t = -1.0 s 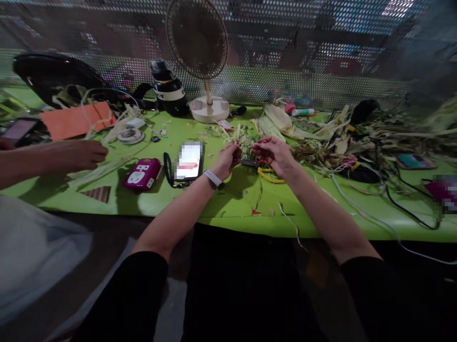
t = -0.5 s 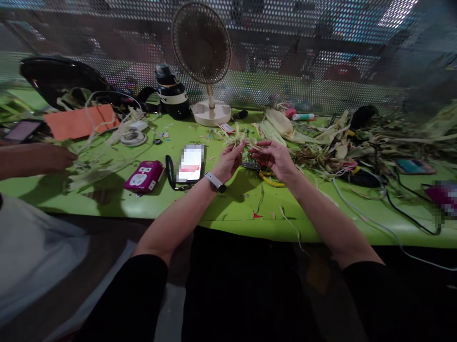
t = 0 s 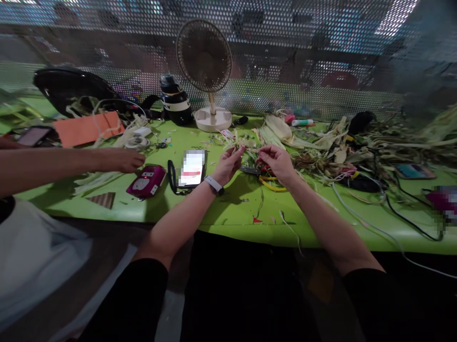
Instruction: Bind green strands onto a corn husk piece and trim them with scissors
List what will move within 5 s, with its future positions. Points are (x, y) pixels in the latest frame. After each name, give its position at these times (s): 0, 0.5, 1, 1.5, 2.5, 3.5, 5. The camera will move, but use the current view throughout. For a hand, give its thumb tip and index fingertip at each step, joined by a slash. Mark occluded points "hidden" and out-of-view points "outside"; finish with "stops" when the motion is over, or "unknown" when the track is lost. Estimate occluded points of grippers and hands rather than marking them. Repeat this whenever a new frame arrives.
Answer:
left hand: (247, 147)/(239, 152) (234, 139)/(237, 147) (247, 151)/(248, 153) (247, 150)/(248, 154) (245, 148)/(248, 149) (254, 155)/(251, 157) (255, 155)/(247, 163)
right hand: (256, 153)/(259, 152) (259, 152)/(259, 149) (252, 160)/(253, 154) (249, 160)/(252, 156) (256, 152)/(261, 149) (254, 160)/(255, 157) (253, 155)/(255, 153)

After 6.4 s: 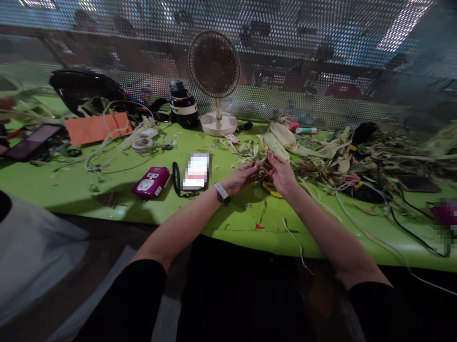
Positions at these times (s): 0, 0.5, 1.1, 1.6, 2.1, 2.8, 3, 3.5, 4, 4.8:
right hand: (268, 153)/(264, 154) (270, 153)/(265, 160) (267, 155)/(263, 161) (262, 158)/(263, 159) (261, 159)/(262, 160) (260, 160)/(262, 163) (259, 160)/(261, 161) (271, 152)/(271, 152) (260, 159)/(261, 159) (262, 158)/(264, 155)

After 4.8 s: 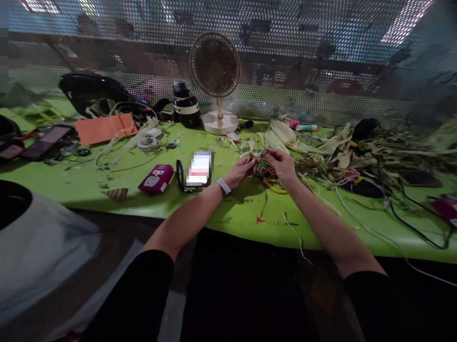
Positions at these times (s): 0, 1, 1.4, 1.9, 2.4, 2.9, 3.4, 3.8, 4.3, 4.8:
small corn husk piece: (258, 156) (256, 157) (254, 149) (247, 140) (248, 145) (249, 151) (250, 146) (248, 151) (250, 153) (252, 155)
right hand: (262, 155)/(264, 152) (264, 152)/(263, 153) (257, 141)/(257, 142) (245, 129)/(247, 136) (253, 150)/(250, 138) (254, 144)/(255, 148) (254, 147)/(259, 143) (251, 152)/(253, 152) (250, 153)/(253, 150) (250, 155)/(251, 156)

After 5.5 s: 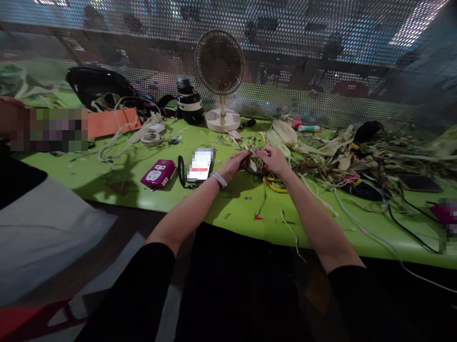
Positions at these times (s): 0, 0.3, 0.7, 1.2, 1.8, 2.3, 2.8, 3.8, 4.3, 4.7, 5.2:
left hand: (253, 151)/(251, 156) (255, 155)/(251, 160) (242, 142)/(241, 146) (253, 150)/(253, 152) (248, 149)/(248, 149) (246, 148)/(247, 150) (248, 149)/(248, 150) (246, 155)/(247, 157) (249, 154)/(245, 150) (250, 154)/(248, 156) (252, 156)/(248, 154)
right hand: (253, 150)/(262, 158) (253, 150)/(261, 155) (254, 148)/(259, 152) (250, 150)/(254, 155) (244, 156)/(248, 157) (245, 161)/(245, 163) (247, 159)/(245, 159) (251, 153)/(250, 155) (253, 154)/(251, 156) (254, 156)/(254, 153) (254, 151)/(256, 150)

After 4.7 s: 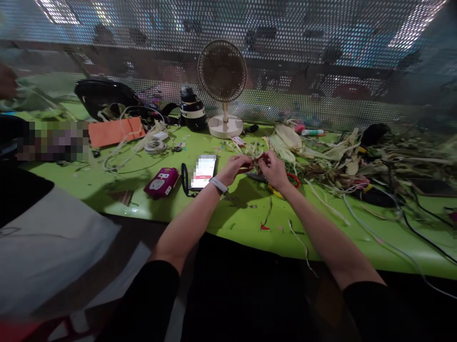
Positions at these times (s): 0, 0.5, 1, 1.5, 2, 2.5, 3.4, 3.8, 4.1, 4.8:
left hand: (255, 160)/(252, 162) (257, 162)/(253, 160) (250, 159)/(249, 158) (250, 159)/(249, 157) (255, 163)/(249, 161) (254, 163)/(252, 160) (254, 164)/(257, 161) (257, 159)/(259, 157) (258, 159)/(257, 156) (253, 152)/(249, 152)

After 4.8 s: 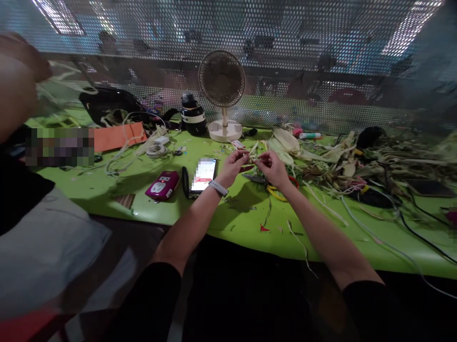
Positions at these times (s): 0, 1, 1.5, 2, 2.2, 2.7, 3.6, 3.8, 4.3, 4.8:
left hand: (252, 155)/(248, 155) (258, 158)/(256, 157) (258, 162)/(254, 157) (257, 160)/(251, 160) (254, 156)/(247, 157) (253, 153)/(245, 155) (253, 153)/(252, 155) (254, 156)/(253, 154) (250, 154)/(247, 148) (253, 157)/(248, 155)
right hand: (253, 160)/(260, 159) (255, 162)/(255, 162) (257, 158)/(258, 161) (257, 159)/(257, 160) (257, 160)/(258, 160) (253, 166)/(252, 167) (256, 159)/(255, 162) (256, 160)/(255, 162) (260, 156)/(267, 148) (257, 158)/(259, 160)

